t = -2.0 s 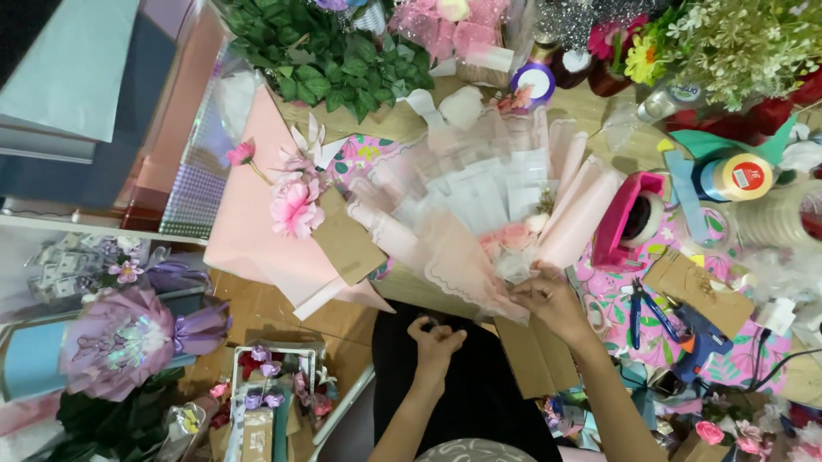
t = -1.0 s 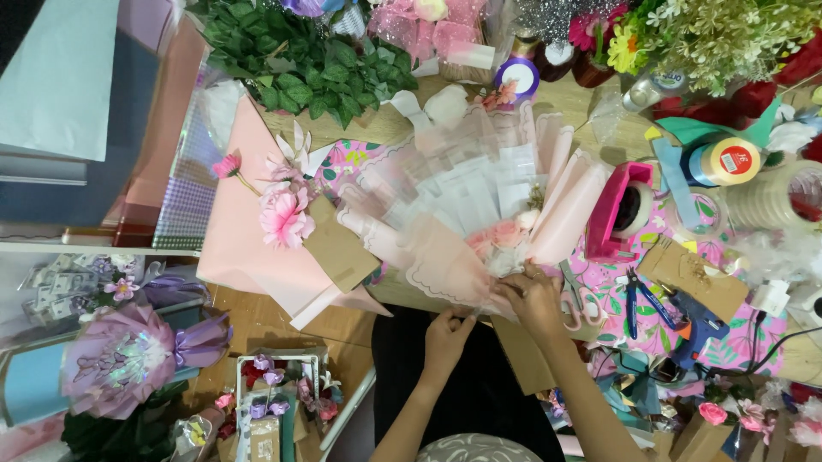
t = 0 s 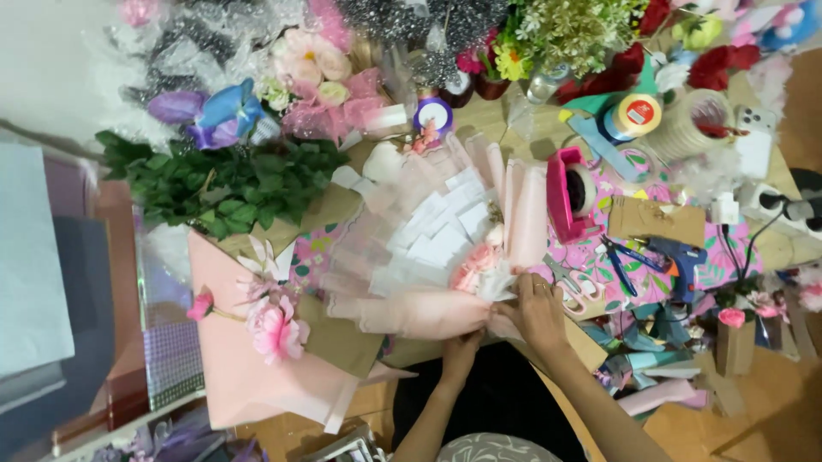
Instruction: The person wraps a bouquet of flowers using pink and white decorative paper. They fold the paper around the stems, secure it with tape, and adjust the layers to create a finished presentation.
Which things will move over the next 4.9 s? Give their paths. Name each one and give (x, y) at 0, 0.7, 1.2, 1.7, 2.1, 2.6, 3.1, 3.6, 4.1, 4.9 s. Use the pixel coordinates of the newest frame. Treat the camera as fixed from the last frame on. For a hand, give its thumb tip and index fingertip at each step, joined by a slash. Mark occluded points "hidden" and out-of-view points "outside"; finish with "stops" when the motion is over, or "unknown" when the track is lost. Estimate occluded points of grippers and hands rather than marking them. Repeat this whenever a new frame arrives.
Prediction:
pink and white wrapped bouquet with cardboard base: (460, 261) (460, 255) (461, 259) (477, 240) (506, 204) (491, 220) (473, 221) (456, 225) (459, 216) (470, 250)
left hand: (484, 326)/(479, 312) (485, 324)/(480, 312) (479, 325)/(480, 321) (494, 331)/(489, 325) (467, 322)/(460, 305) (449, 301)/(448, 295) (433, 298)/(436, 296) (406, 315)/(413, 308) (413, 307)/(421, 296) (492, 324)/(477, 301)
right hand: (491, 309)/(518, 283) (518, 282)/(533, 278) (504, 296)/(515, 268) (531, 275)/(542, 254) (549, 255)/(547, 252) (537, 274)/(538, 280) (523, 276)/(523, 283) (512, 277)/(508, 278) (517, 280)/(517, 262) (518, 286)/(517, 280)

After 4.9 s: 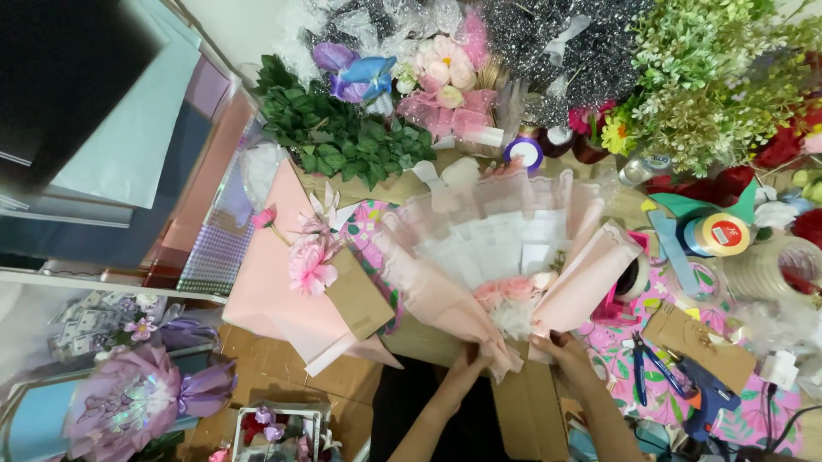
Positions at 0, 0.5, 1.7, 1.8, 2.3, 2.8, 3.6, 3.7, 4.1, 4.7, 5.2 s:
pink and white wrapped bouquet with cardboard base: (503, 282) (524, 279) (533, 189) (459, 179) (395, 188) (408, 196) (412, 200) (415, 199) (436, 205) (443, 218) (452, 226)
left hand: (493, 355)/(488, 331) (494, 349)/(487, 328) (440, 261)/(456, 253) (434, 261)/(460, 250) (383, 278)/(450, 264) (387, 303)/(452, 268) (421, 279)/(440, 264) (421, 276)/(436, 265) (411, 280)/(418, 289) (410, 281)/(413, 298) (411, 291)/(423, 294)
right hand: (532, 336)/(534, 332) (571, 355)/(552, 325) (527, 290)/(526, 278) (524, 291)/(524, 276) (527, 303)/(531, 275) (559, 281)/(534, 268) (532, 294)/(537, 280) (536, 294)/(541, 282) (516, 313)/(513, 296) (520, 316)/(520, 306) (522, 295)/(521, 292)

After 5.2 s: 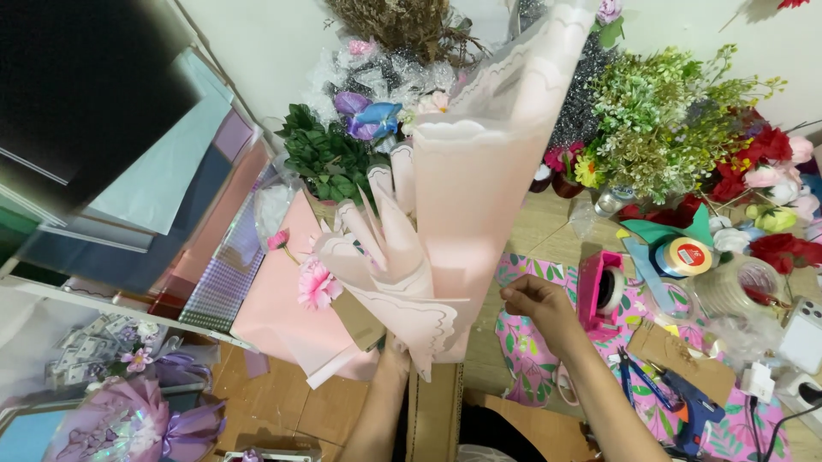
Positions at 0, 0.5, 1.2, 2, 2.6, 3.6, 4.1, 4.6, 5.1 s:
pink and white wrapped bouquet with cardboard base: (443, 246) (447, 244) (467, 241) (496, 254) (491, 305) (482, 295) stops
left hand: (405, 306)/(417, 309) (408, 299)/(416, 289) (422, 296)/(429, 305) (476, 325)/(466, 309) (476, 394)/(473, 388) (448, 340)/(436, 337) (465, 333)/(454, 335) (434, 331)/(419, 329) (437, 316)/(438, 325)
right hand: (503, 293)/(502, 291) (499, 303)/(495, 296) (493, 304)/(502, 296) (525, 323)/(545, 299) (532, 348)/(539, 345) (482, 369)/(508, 352) stops

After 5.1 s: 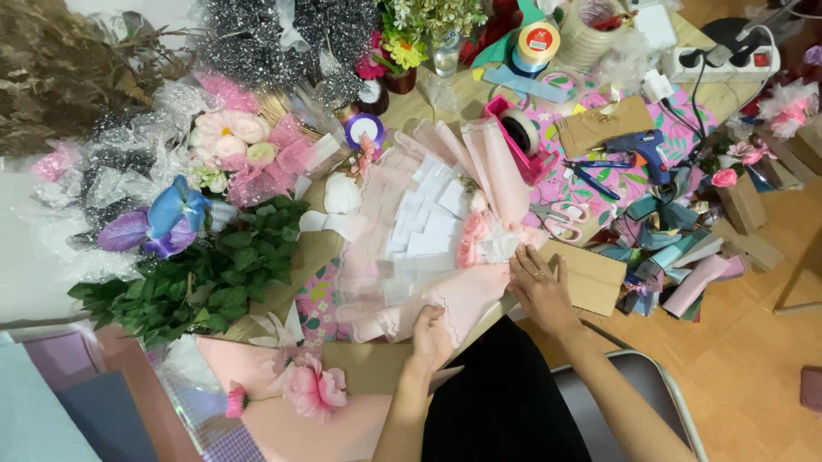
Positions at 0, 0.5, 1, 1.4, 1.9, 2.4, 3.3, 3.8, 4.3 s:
left hand: (444, 300)/(451, 304) (463, 294)/(462, 294) (415, 324)/(416, 317) (435, 336)/(439, 328) (446, 317)/(436, 316) (457, 292)/(436, 299) (443, 314)/(443, 323) (427, 323)/(417, 314) (425, 335)/(421, 329)

